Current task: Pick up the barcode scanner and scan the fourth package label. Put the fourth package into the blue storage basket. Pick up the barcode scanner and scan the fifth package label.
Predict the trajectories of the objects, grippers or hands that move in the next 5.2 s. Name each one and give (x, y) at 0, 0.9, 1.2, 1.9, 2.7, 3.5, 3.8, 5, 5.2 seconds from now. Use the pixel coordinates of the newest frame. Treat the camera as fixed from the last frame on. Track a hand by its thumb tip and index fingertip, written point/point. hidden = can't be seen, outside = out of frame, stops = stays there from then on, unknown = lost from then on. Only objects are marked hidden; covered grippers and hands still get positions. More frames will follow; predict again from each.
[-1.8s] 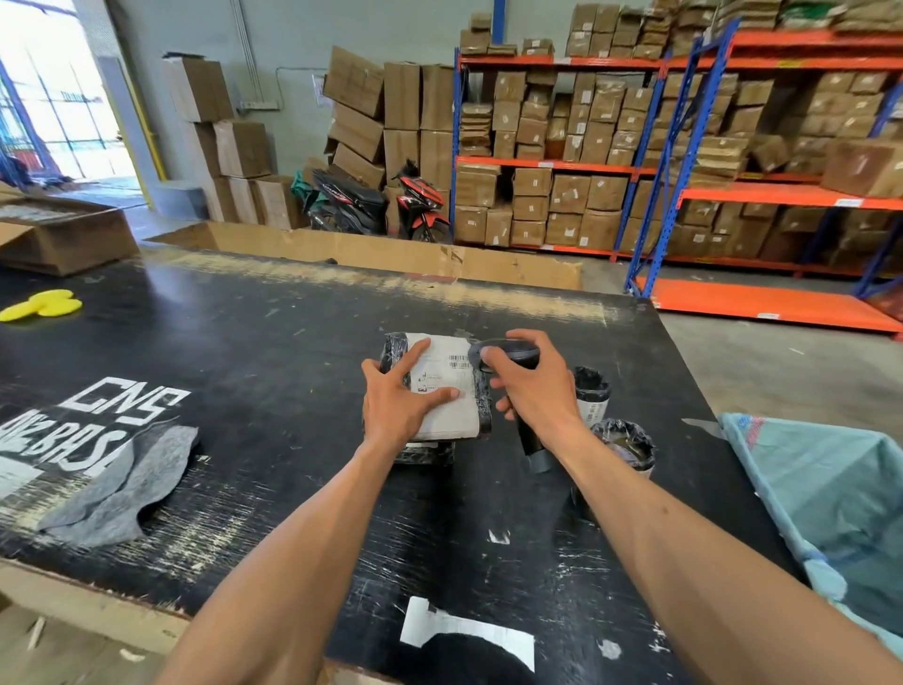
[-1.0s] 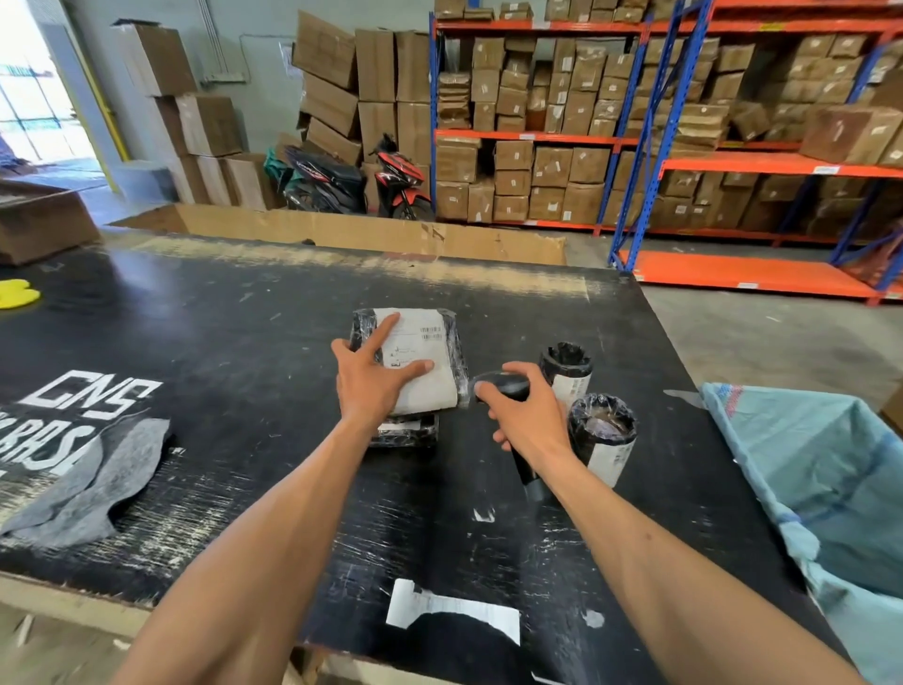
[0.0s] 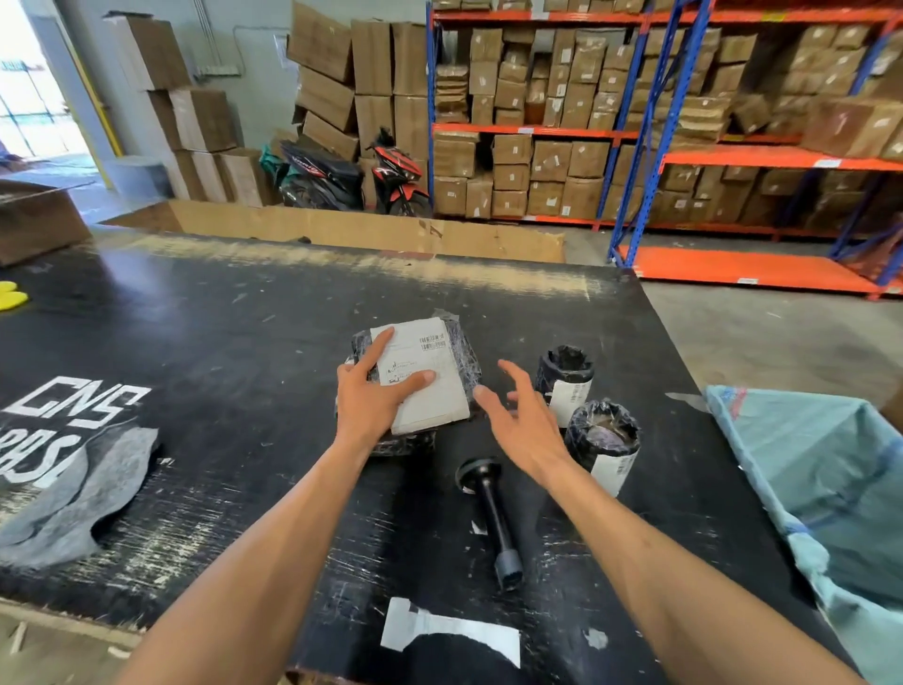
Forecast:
flat black-wrapped package with white label: (419, 374) (829, 380) (895, 465) (768, 581) (749, 609) (765, 604) (791, 596) hidden hidden
left hand: (436, 371)/(399, 329) (760, 314)/(720, 304) (810, 420)/(761, 406) (788, 457)/(741, 418) (787, 461)/(739, 422) (776, 462)/(737, 420) (773, 456)/(736, 424) (524, 337)/(492, 328) (449, 345)/(418, 338)
right hand: (478, 384)/(500, 356) (827, 395)/(859, 348) (899, 475)/outside (777, 573)/(767, 543) (779, 648)/(745, 553) (770, 588)/(761, 536) (802, 562)/(793, 535) (605, 353)/(632, 334) (509, 370)/(537, 342)

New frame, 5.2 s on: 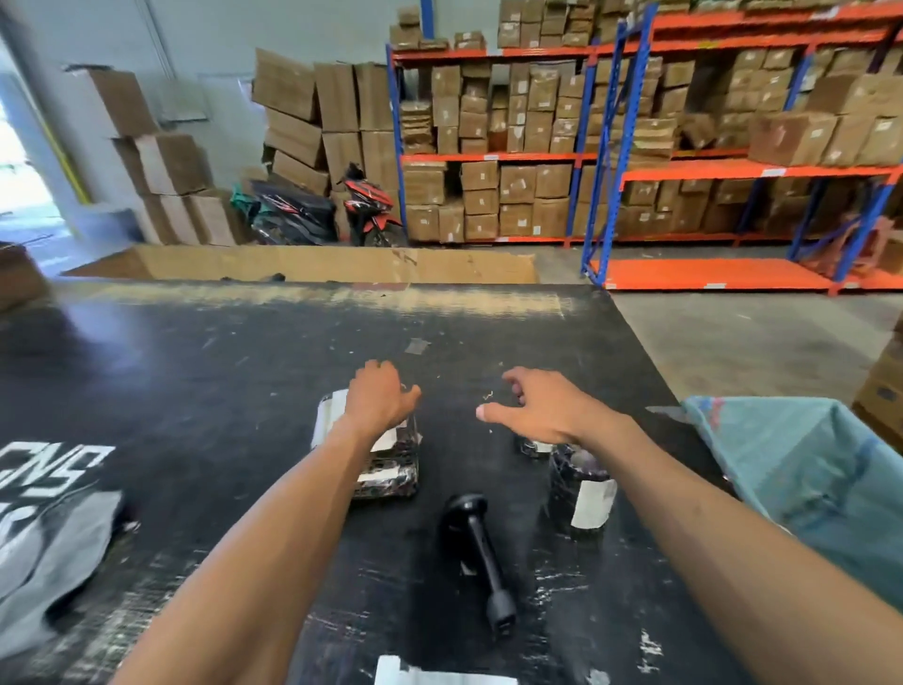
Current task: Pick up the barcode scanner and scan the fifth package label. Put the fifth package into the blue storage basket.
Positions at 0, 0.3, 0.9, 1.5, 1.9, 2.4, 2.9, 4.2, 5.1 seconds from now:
black handheld barcode scanner: (483, 558) (483, 558) (487, 553) (439, 437) (429, 444) (433, 447) (436, 447) (459, 540) (459, 540)
flat black-wrapped package with white label and tan strip: (364, 432) (364, 432) (370, 429) (369, 430) (369, 436) (368, 436) (367, 434) (419, 375) (813, 417)
left hand: (416, 384)/(385, 378) (382, 405)/(345, 395) (388, 404)/(348, 385) (383, 425)/(344, 383) (381, 431)/(340, 382) (384, 430)/(341, 383) (382, 427)/(339, 383) (436, 362)/(393, 325) (769, 369)/(728, 365)
right hand: (476, 407)/(503, 373) (432, 509)/(464, 458) (435, 519)/(454, 499) (395, 391)/(415, 377) (385, 400)/(403, 383) (387, 400)/(407, 380) (391, 397)/(411, 380) (476, 351)/(499, 331) (816, 423)/(832, 383)

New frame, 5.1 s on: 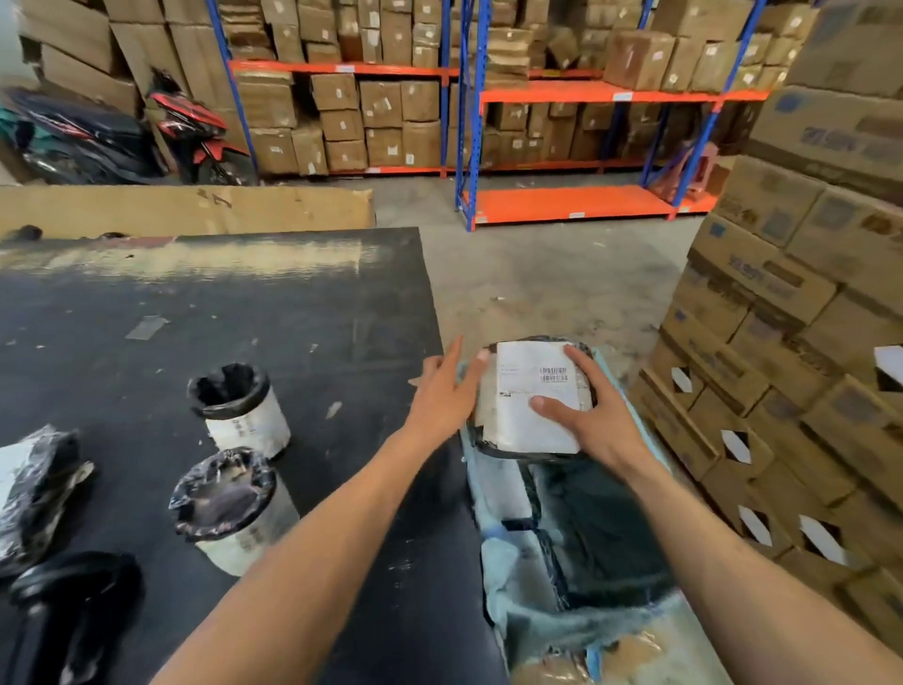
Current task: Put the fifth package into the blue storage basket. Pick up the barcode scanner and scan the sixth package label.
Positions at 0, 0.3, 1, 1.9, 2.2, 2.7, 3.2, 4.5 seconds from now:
black handheld barcode scanner: (49, 621) (49, 621) (49, 621) (49, 621) (49, 621) (49, 621) hidden (50, 665)
flat black-wrapped package with white label and tan strip: (533, 398) (546, 450) (500, 460) (500, 464) (506, 474) (506, 474) (506, 474) hidden
flat crinkled black-wrapped package with white label: (25, 494) (25, 494) (25, 494) (25, 494) (25, 494) (25, 494) (25, 494) (37, 521)
left hand: (488, 348)/(472, 338) (483, 415)/(456, 382) (475, 417)/(464, 392) (472, 421)/(461, 392) (477, 423)/(463, 393) (466, 437)/(438, 433) (324, 371)/(304, 357) outside
right hand: (536, 405)/(562, 354) (543, 456)/(560, 416) (491, 468)/(503, 436) (488, 485)/(495, 458) (515, 490)/(525, 466) (538, 459)/(569, 439) (403, 399)/(450, 418) (14, 633)/(81, 563)

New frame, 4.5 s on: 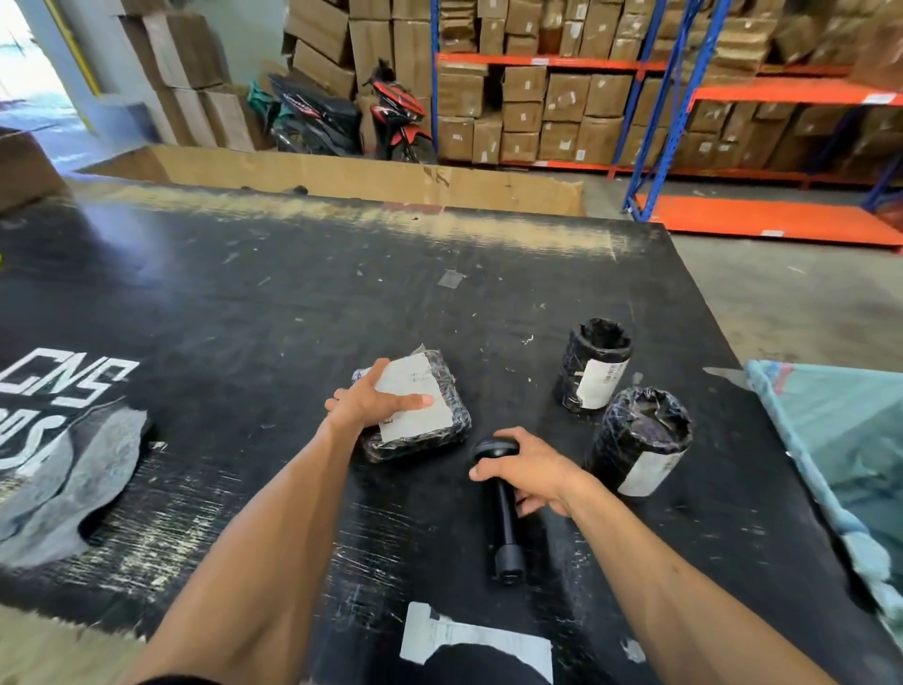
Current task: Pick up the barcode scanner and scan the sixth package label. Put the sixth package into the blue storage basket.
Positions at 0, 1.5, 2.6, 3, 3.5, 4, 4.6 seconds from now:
black handheld barcode scanner: (501, 506) (535, 416) (570, 554) (559, 541) stops
flat crinkled black-wrapped package with white label: (411, 404) (430, 389) (442, 418) (459, 384) (634, 348) outside (813, 551)
left hand: (433, 399)/(386, 360) (457, 397)/(420, 346) (467, 423)/(428, 377) (488, 389)/(449, 339) (647, 322)/(627, 287) outside/(843, 305) (840, 437)/(783, 398)
right hand: (473, 475)/(488, 441) (491, 343)/(510, 335) (533, 477)/(567, 473) (549, 430)/(577, 391) (676, 346)/(701, 281) outside (832, 547)/(818, 504)

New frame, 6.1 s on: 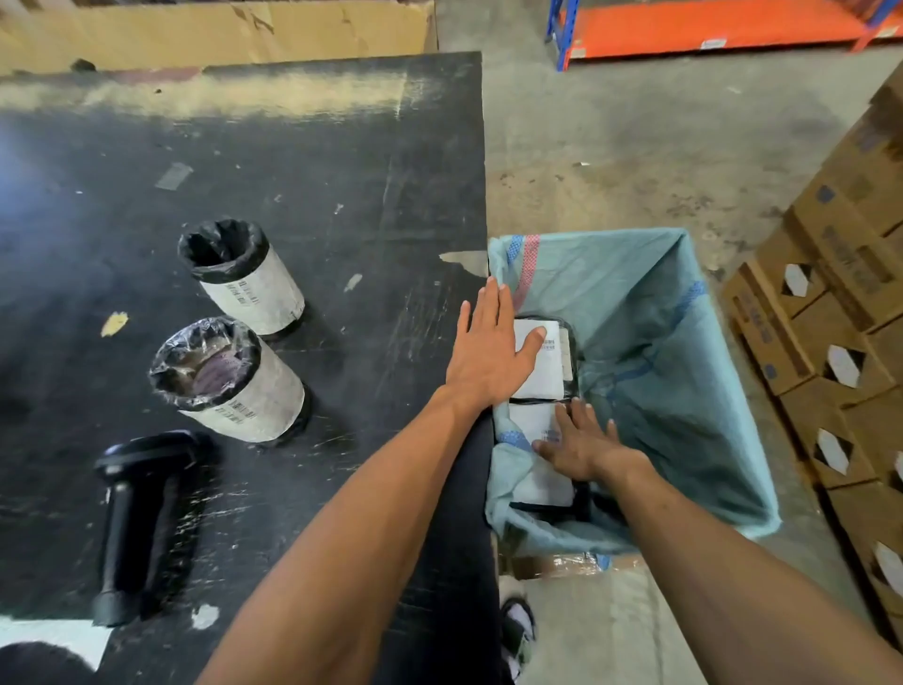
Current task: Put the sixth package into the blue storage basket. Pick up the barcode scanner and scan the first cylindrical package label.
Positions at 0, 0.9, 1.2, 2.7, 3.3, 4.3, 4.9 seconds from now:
black handheld barcode scanner: (134, 523) (134, 523) (134, 523) (193, 487) (63, 507) (73, 504) (192, 473)
black-wrapped cylindrical package with shiny purplish top: (229, 380) (229, 380) (232, 401) (117, 387) (65, 374) (78, 373) (61, 350)
left hand: (537, 327)/(499, 285) (393, 347)/(389, 306) (292, 384)/(299, 335) (129, 447)/(139, 364) (90, 411)/(58, 358) (97, 416)/(90, 351) (74, 394)/(49, 336)
right hand: (536, 437)/(560, 401) (466, 396)/(533, 375) (191, 463)/(291, 425) (108, 470)/(147, 389) outside outside (38, 418)/(150, 371)

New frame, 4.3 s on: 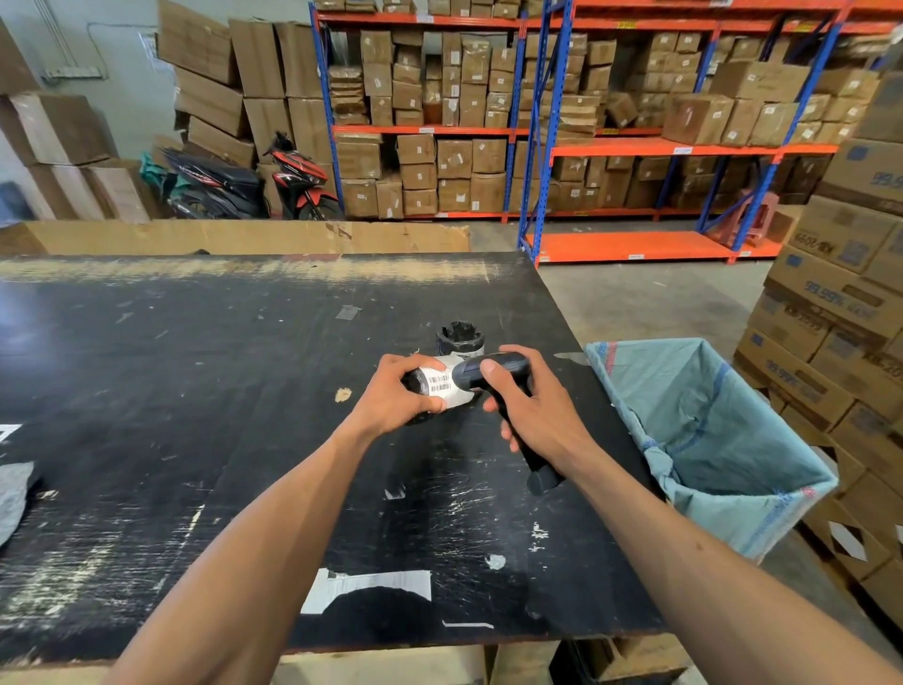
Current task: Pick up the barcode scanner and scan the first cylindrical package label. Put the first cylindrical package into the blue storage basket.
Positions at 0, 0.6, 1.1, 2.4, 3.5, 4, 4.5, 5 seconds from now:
black handheld barcode scanner: (516, 415) (518, 434) (495, 488) (462, 466) (462, 466) (462, 466) (462, 466) hidden
black-wrapped cylindrical package with shiny purplish top: (442, 383) (437, 369) (425, 394) (700, 377) (654, 450) (652, 447) (665, 436) (688, 435)
left hand: (449, 409)/(447, 372) (437, 396)/(432, 362) (429, 422)/(422, 386) (649, 366)/(613, 340) (625, 360)/(593, 342) (621, 363)/(593, 344) (619, 365)/(592, 346) (627, 358)/(613, 355)
right hand: (485, 361)/(494, 349) (485, 380)/(509, 370) (462, 437)/(493, 433) (696, 356)/(726, 355) (642, 448)/(654, 431) (645, 442)/(658, 429) (663, 427)/(670, 417) (703, 426)/(711, 416)

